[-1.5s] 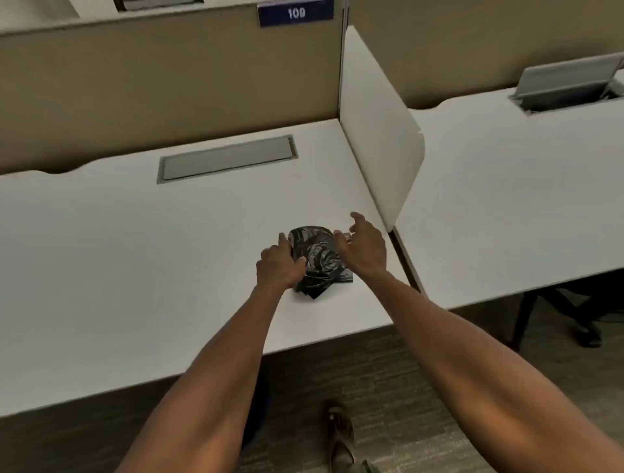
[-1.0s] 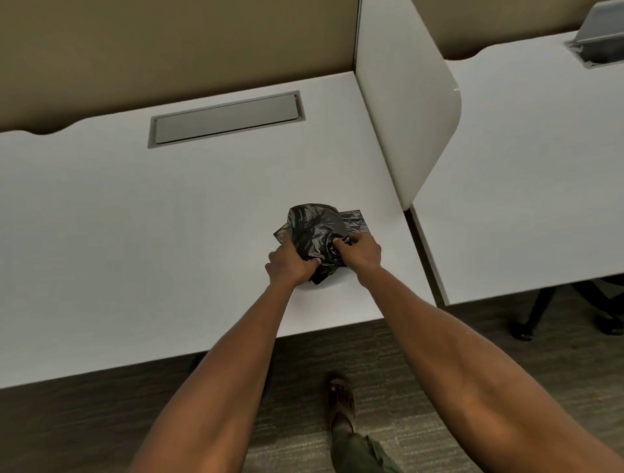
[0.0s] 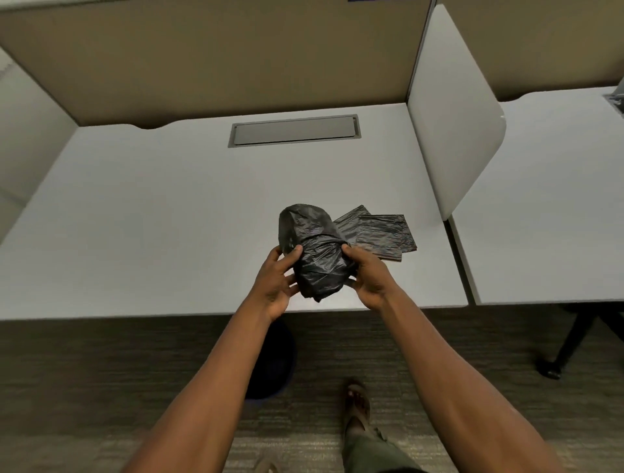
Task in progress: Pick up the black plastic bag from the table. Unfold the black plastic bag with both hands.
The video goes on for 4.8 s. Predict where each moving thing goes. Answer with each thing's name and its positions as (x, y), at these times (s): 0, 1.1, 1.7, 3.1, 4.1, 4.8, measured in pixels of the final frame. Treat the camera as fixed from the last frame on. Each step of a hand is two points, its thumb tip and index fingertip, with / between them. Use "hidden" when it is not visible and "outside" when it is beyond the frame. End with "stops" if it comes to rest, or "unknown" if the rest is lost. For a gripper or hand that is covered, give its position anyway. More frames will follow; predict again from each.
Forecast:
black plastic bag: (315, 250) outside outside (217, 420) (198, 404) outside
left hand: (301, 248)/(299, 244) (61, 464)/(148, 458) (71, 437)/(144, 407) outside (100, 452)/(97, 426) outside
right hand: (340, 250)/(335, 251) outside/(143, 443) outside/(142, 461) (314, 319)/(316, 297) (310, 338)/(300, 324) (217, 369)/(195, 388)

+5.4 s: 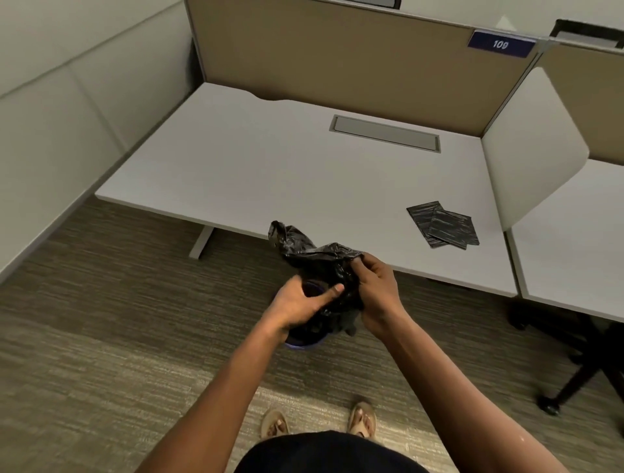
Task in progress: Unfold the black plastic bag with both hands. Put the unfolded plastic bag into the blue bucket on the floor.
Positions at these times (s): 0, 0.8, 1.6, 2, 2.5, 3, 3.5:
black plastic bag: (324, 273) (305, 311) (313, 328) (314, 321) (306, 319) (301, 308) (299, 288)
left hand: (344, 286)/(325, 280) (234, 323)/(241, 308) (240, 317)/(255, 335) (268, 278)/(278, 283) (288, 307)/(285, 284) (248, 296)/(247, 291) (273, 286)/(267, 279)
right hand: (351, 260)/(337, 262) (384, 297)/(377, 295) (367, 317)/(366, 321) (372, 304)/(369, 295) (331, 310)/(323, 300) (331, 285)/(325, 273) (326, 268)/(326, 266)

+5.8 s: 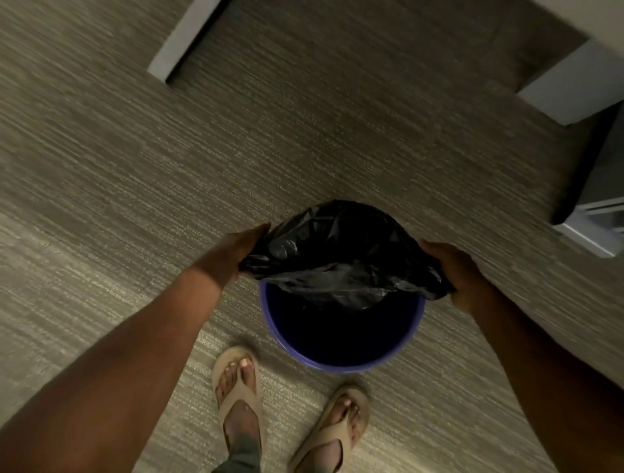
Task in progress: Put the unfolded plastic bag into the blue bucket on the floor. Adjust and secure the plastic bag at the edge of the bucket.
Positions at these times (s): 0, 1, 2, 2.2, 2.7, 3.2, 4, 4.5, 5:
black plastic bag: (343, 254) (344, 282) (344, 281) (347, 276) (346, 279) (344, 273) (346, 276) (347, 281) (296, 225)
blue bucket: (342, 307) (342, 307) (342, 307) (342, 307) (342, 307) (342, 307) (342, 307) (340, 294) (270, 234)
left hand: (269, 223)/(274, 239) (288, 375)/(279, 362) (273, 268)/(257, 243) (294, 247)/(276, 234) (274, 240)/(273, 239) (340, 300)/(355, 273) (298, 295)/(303, 251) (268, 319)/(265, 307) (224, 251)/(222, 245)
right hand: (414, 242)/(410, 253) (386, 365)/(405, 349) (442, 316)/(435, 308) (422, 279)/(418, 272) (421, 287)/(432, 284) (323, 368)/(341, 330) (378, 347)/(397, 319) (413, 335)/(418, 321) (358, 270)/(359, 258)

